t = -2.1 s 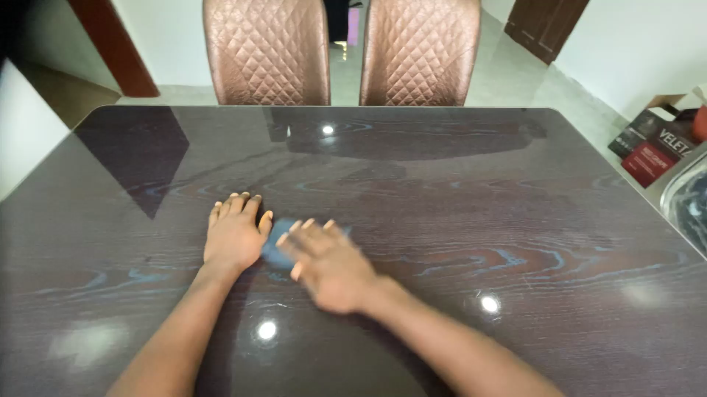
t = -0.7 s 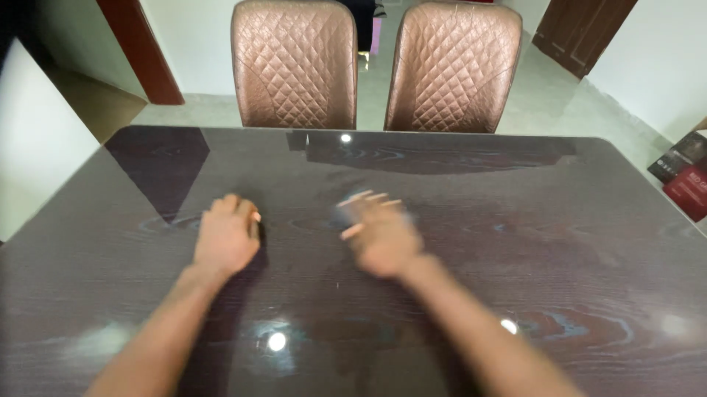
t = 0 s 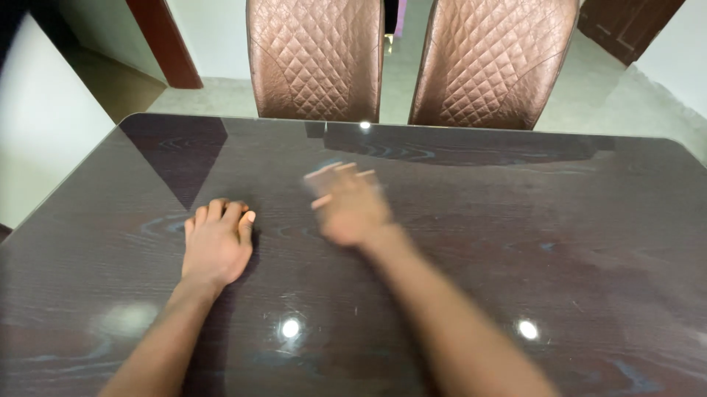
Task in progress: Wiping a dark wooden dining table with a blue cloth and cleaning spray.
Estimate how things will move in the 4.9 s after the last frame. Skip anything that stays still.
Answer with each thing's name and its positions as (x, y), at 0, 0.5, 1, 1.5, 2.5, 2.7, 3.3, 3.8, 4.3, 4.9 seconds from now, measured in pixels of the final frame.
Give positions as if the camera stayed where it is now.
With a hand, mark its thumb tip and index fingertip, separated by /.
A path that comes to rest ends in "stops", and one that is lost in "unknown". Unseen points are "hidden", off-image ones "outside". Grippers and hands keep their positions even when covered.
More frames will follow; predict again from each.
blue cloth: (337, 185) (569, 175) (303, 162) (579, 159) (465, 241) (526, 233) (469, 291) (399, 264) (367, 284) (310, 303)
left hand: (250, 216)/(245, 208) (255, 220)/(241, 215) (243, 204)/(228, 193) (245, 210)/(228, 195) (297, 255)/(276, 229) (295, 253)/(277, 226) (292, 244)/(273, 217) (298, 259)/(283, 245) (341, 257)/(330, 252) (368, 269)/(338, 241)
right hand: (323, 207)/(322, 175) (556, 185)/(568, 164) (298, 183)/(293, 159) (570, 172)/(578, 163) (466, 264)/(461, 244) (536, 262)/(522, 235) (501, 348)/(483, 320) (406, 284)/(398, 263) (373, 242)/(375, 237) (375, 230)/(382, 221)

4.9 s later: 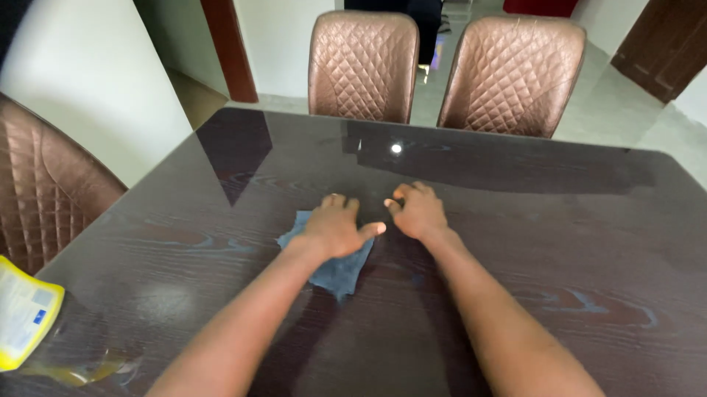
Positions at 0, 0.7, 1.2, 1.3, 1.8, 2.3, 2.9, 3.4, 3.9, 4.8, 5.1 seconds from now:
blue cloth: (329, 251) (286, 234) (226, 218) (260, 226) (259, 223) (249, 208) (187, 225) (110, 269) (163, 309) (207, 380) (96, 306)
left hand: (378, 227)/(356, 207) (338, 211)/(294, 177) (257, 187)/(212, 181) (295, 197)/(258, 181) (291, 198)/(266, 178) (271, 197)/(261, 172) (214, 204)/(202, 182) (142, 232)/(127, 216) (202, 281)/(202, 258) (241, 352)/(231, 306) (128, 265)/(98, 246)
right hand: (387, 203)/(394, 199) (404, 205)/(422, 188) (400, 204)/(418, 187) (401, 203)/(419, 188) (403, 202)/(422, 186) (404, 201)/(421, 184) (409, 197)/(423, 180) stops

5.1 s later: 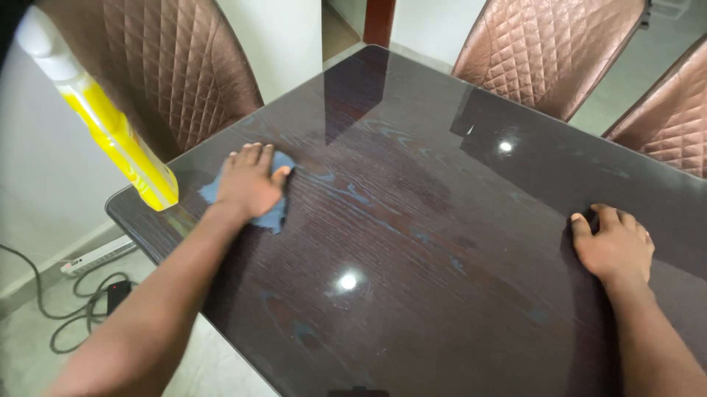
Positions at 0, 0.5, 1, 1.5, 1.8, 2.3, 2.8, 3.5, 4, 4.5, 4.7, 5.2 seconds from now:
blue cloth: (252, 192) (228, 153) (257, 138) (362, 204) (326, 120) (337, 136) (377, 191) (380, 194) (445, 238) (436, 223) (394, 195) (376, 173)
left hand: (286, 167)/(268, 141) (259, 130)/(234, 112) (290, 119)/(273, 99) (396, 196)/(401, 172) (359, 108)/(336, 84) (375, 125)/(359, 105) (420, 191)/(408, 169) (423, 196)/(418, 171) (485, 248)/(475, 198) (473, 219)/(455, 177) (433, 199)/(424, 161) (413, 170)/(401, 136)
right hand: (577, 217)/(599, 204) (579, 221)/(601, 208) (577, 224)/(600, 210) (579, 223)/(598, 211) (579, 221)/(602, 210) (582, 223)/(606, 211) (583, 223)/(605, 211) (582, 223)/(602, 213) (583, 222)/(604, 210) (580, 225)/(599, 215) (580, 229)/(599, 212) (563, 201)/(590, 194)

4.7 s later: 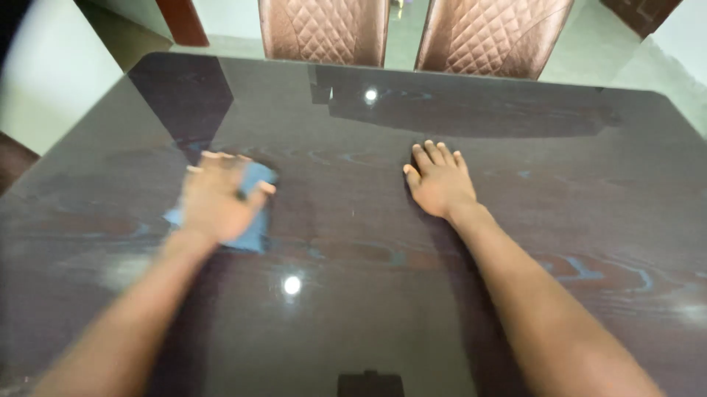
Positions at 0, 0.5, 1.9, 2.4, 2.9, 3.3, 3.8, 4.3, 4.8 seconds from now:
blue cloth: (226, 206) (194, 192) (175, 159) (84, 162) (18, 239) (181, 230) (66, 182) (41, 206) (140, 211)
left hand: (268, 192)/(243, 156) (231, 172)/(205, 138) (210, 135)/(182, 113) (113, 131)/(69, 111) (54, 203)/(48, 190) (210, 206)/(174, 174) (103, 156)/(58, 133) (89, 170)/(53, 150) (187, 188)/(166, 155)
right hand: (408, 159)/(418, 136) (383, 141)/(403, 124) (256, 144)/(274, 117) (257, 140)/(276, 112) (256, 141)/(273, 115) (261, 140)/(276, 115) (256, 141)/(272, 113) (256, 144)/(272, 119) (260, 138)/(274, 114)

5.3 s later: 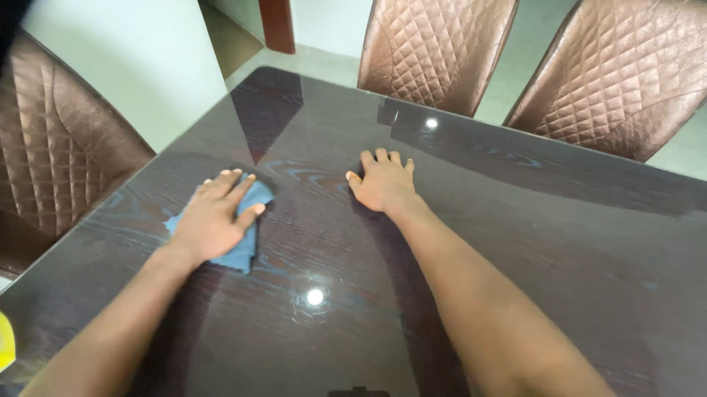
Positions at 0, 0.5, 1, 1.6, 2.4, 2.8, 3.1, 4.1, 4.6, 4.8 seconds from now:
blue cloth: (223, 224) (219, 218) (302, 191) (416, 193) (467, 166) (318, 222) (441, 156) (276, 170) (497, 161) (496, 182)
left hand: (258, 209)/(251, 176) (256, 200)/(245, 177) (332, 165)/(319, 152) (239, 164)/(225, 149) (232, 166)/(221, 149) (228, 165)/(222, 152) (230, 166)/(220, 149) (224, 170)/(218, 153) (227, 170)/(224, 152) (228, 170)/(224, 151)
right hand: (349, 174)/(365, 151) (359, 162)/(366, 143) (356, 167)/(362, 161) (421, 203)/(406, 175) (419, 145)/(428, 129) (279, 236)/(264, 214) (406, 137)/(413, 119) (231, 174)/(233, 149) (468, 142)/(478, 126) (465, 163)/(474, 145)

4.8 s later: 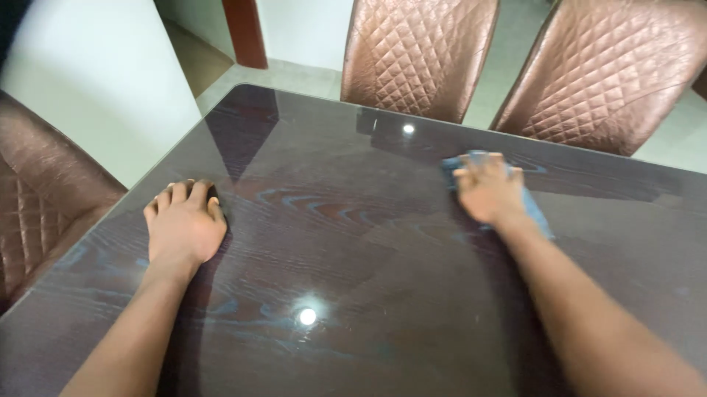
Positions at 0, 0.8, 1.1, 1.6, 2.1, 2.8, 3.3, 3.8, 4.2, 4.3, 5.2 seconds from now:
blue cloth: (495, 191) (260, 191) (357, 155) (491, 248) (655, 304) (443, 179) (694, 215) (637, 326) outside (696, 396) outside
left hand: (214, 202)/(207, 182) (213, 203)/(204, 184) (216, 205)/(203, 185) (187, 202)/(173, 189) (423, 199)/(404, 171) (413, 189)/(405, 175) (411, 200)/(400, 177) (382, 189)/(372, 177) (521, 272)/(513, 255) (583, 304)/(575, 283) (579, 302)/(576, 278)
right hand: (463, 174)/(468, 154) (213, 192)/(204, 169) (331, 150)/(334, 129) (461, 239)/(463, 207) (618, 284)/(623, 251) (410, 178)/(414, 147) (663, 186)/(677, 177) (602, 322)/(592, 280) outside (664, 393)/(661, 348) outside

